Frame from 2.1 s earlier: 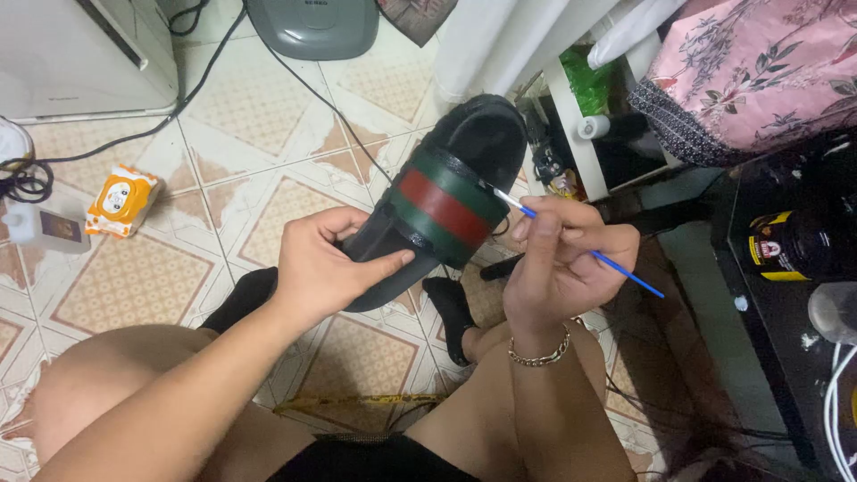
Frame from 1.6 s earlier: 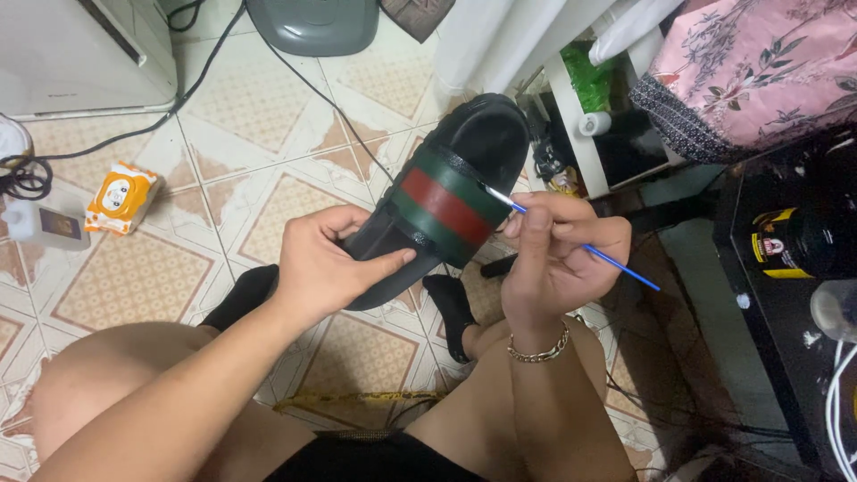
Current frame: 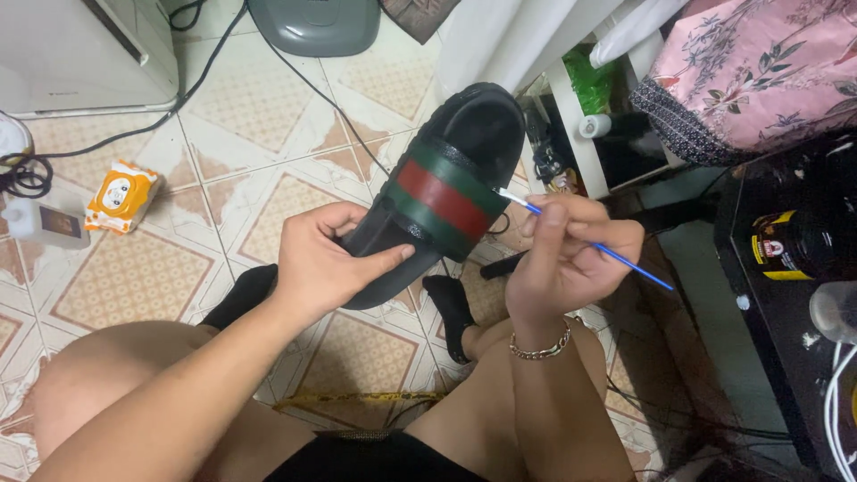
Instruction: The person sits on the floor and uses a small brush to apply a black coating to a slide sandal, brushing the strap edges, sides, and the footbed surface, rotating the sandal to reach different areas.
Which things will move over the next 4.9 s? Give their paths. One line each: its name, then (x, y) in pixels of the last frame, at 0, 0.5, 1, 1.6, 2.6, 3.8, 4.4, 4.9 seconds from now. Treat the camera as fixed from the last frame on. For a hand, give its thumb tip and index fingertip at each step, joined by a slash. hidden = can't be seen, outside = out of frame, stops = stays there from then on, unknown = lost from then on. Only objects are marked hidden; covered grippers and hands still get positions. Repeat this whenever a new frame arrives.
black slide sandal with green and red strap: (435, 197) (435, 198) (442, 205) (428, 185) (424, 191) (424, 191) (399, 164) (330, 145)
small blue paintbrush: (583, 237) (589, 240) (569, 233) (578, 217) (556, 204) (542, 197) (576, 189) hidden
left hand: (404, 251)/(390, 234) (404, 251)/(388, 235) (405, 256)/(385, 237) (389, 227)/(372, 215) (367, 228)/(361, 211) (365, 228)/(361, 210) (367, 213)/(349, 202) (329, 167)/(338, 169)
right hand: (558, 207)/(583, 222) (570, 210)/(585, 232) (541, 205)/(569, 218) (554, 190)/(578, 207) (521, 174)/(546, 187) (506, 172)/(533, 184) (551, 162)/(570, 171) (438, 184)/(431, 167)

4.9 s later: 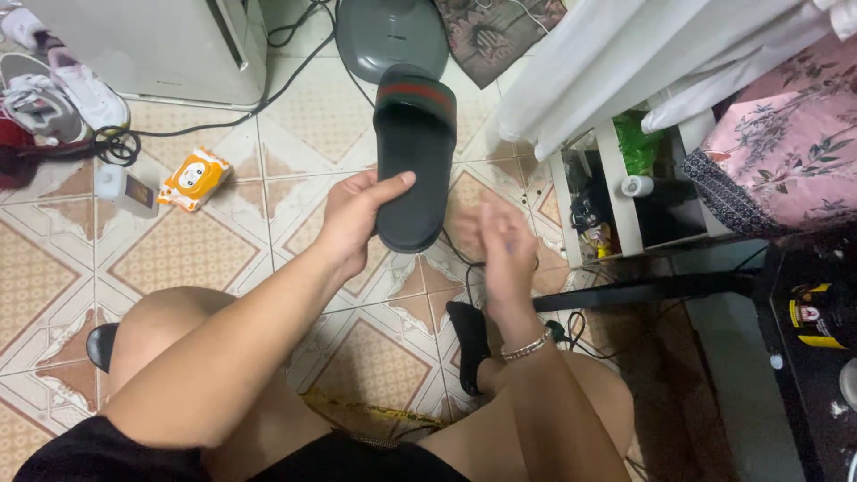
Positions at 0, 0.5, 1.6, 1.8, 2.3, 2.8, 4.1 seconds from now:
black slide sandal with green and red strap: (412, 158) (453, 191) (453, 239) (455, 248) (458, 236) (445, 217) (431, 209)
small blue paintbrush: hidden hidden (795, 326) outside outside outside (531, 267)
left hand: (409, 176)/(413, 180) (413, 211)/(400, 175) (460, 241)/(447, 221) (460, 251)/(447, 230) (462, 257)/(464, 234) (445, 251)/(452, 219) (434, 235)/(428, 209)
right hand: (495, 208)/(489, 193) (479, 210)/(484, 192) outside outside outside outside (520, 250)/(548, 264)

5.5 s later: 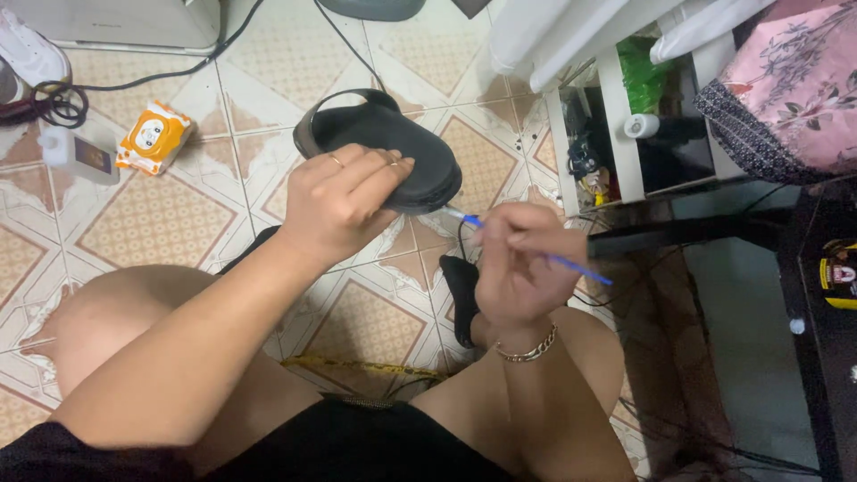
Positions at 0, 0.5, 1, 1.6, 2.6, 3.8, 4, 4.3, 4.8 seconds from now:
black slide sandal with green and red strap: (380, 150) (377, 144) (387, 148) (401, 158) (403, 163) (392, 173) (389, 172) (386, 171) (373, 167)
small blue paintbrush: (525, 245) (540, 242) (538, 243) (548, 238) (547, 231) (521, 238) (497, 246) (505, 247) (518, 237)
left hand: (390, 200)/(405, 163) (392, 189)/(407, 165) (390, 198)/(408, 168) (394, 206)/(411, 174) (396, 209)/(413, 176) (403, 214)/(411, 185) (407, 209)/(408, 185) (403, 206)/(404, 184) (395, 201)/(400, 179)
right hand: (494, 221)/(529, 230) (505, 213)/(535, 226) (516, 216)/(551, 228) (519, 215)/(552, 224) (519, 207)/(553, 218) (485, 216)/(517, 225) (472, 225)/(504, 232) (474, 222)/(506, 231) (481, 217)/(508, 225)

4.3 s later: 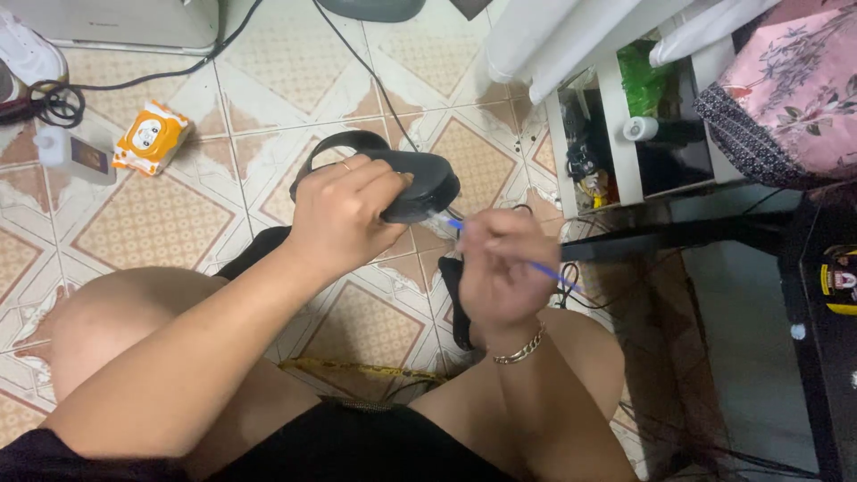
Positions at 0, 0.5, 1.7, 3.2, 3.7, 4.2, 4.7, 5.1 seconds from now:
black slide sandal with green and red strap: (386, 174) (372, 170) (401, 182) (439, 216) (449, 216) (454, 288) (425, 366) (419, 343)
small blue paintbrush: (506, 250) (519, 241) (509, 245) (507, 209) (534, 198) (521, 242) (469, 295) (480, 270)
left hand: (403, 209)/(404, 187) (395, 204)/(400, 182) (400, 202)/(394, 187) (422, 257)/(423, 221) (417, 240)/(424, 217) (424, 288)/(457, 238) (396, 363)/(437, 332) (395, 352)/(429, 293)
right hand: (475, 225)/(507, 235) (481, 220)/(509, 228) (470, 226)/(495, 236) (447, 240)/(516, 116) (476, 237)/(549, 111) (507, 298)/(499, 150) (471, 372)/(407, 289) (477, 354)/(431, 209)

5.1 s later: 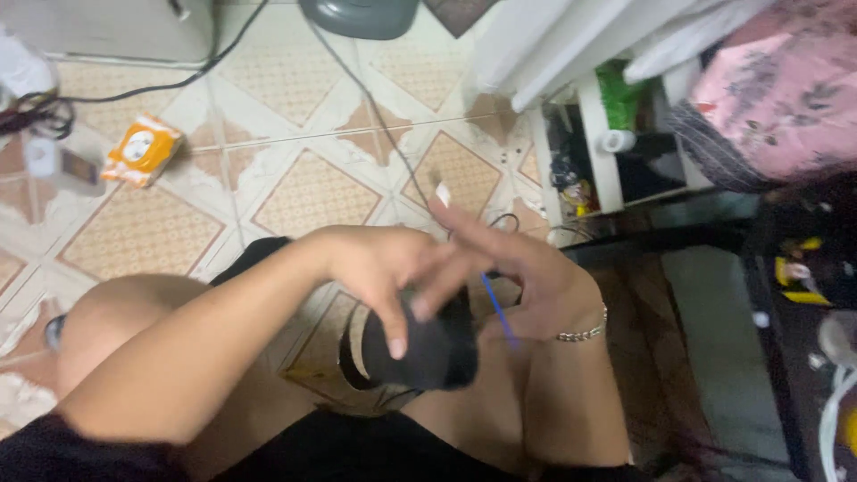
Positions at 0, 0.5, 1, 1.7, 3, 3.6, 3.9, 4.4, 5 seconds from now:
black slide sandal with green and red strap: (418, 343) (429, 233) (439, 251) (425, 275) (421, 296) (425, 284) (426, 274) (425, 267) (423, 265)
small blue paintbrush: (479, 265) outside outside (709, 266) (594, 231) (602, 251) (590, 257) stops
left hand: (395, 351)/(427, 295) (431, 245)/(427, 219) (437, 228)/(443, 225) (427, 243)/(439, 223) (420, 275)/(444, 237) (427, 276)/(441, 241) (426, 277)/(436, 251) (423, 272)/(434, 246) (424, 269)/(433, 243)
right hand: (478, 343)/(434, 210) outside outside (700, 245)/(712, 262) (583, 221)/(600, 229) (576, 224)/(608, 241) (551, 227)/(590, 243) (554, 232)/(590, 249) (559, 235)/(592, 253)

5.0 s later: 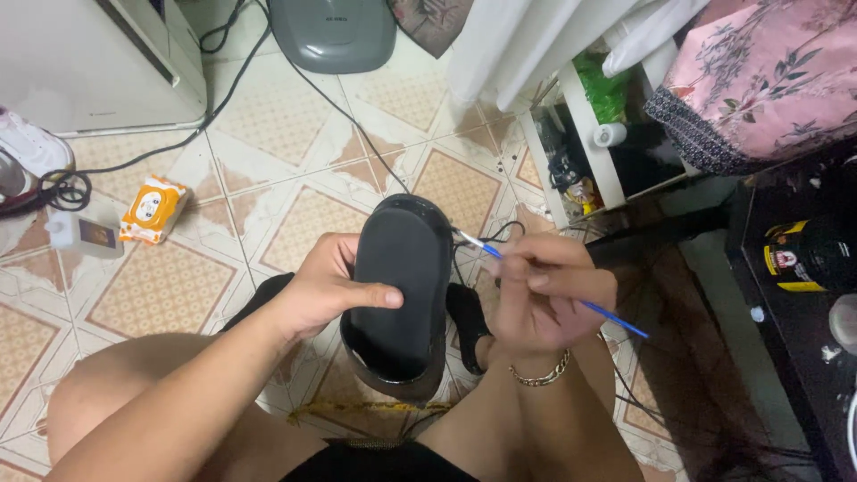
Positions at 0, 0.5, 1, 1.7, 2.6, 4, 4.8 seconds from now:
small blue paintbrush: (546, 281) (533, 280) (537, 286) (531, 281) (526, 269) (525, 267) (531, 280)
left hand: (398, 300)/(407, 272) (394, 304)/(407, 264) (389, 295)/(402, 261) (381, 281)/(396, 246) (389, 283)/(398, 254) (381, 278)/(394, 253) (377, 274)/(393, 251)
right hand: (514, 254)/(547, 270) (494, 256)/(533, 273) (504, 267)/(534, 280) (494, 260)/(527, 274) (491, 242)/(529, 257) (491, 244)/(530, 260) (497, 256)/(529, 272)

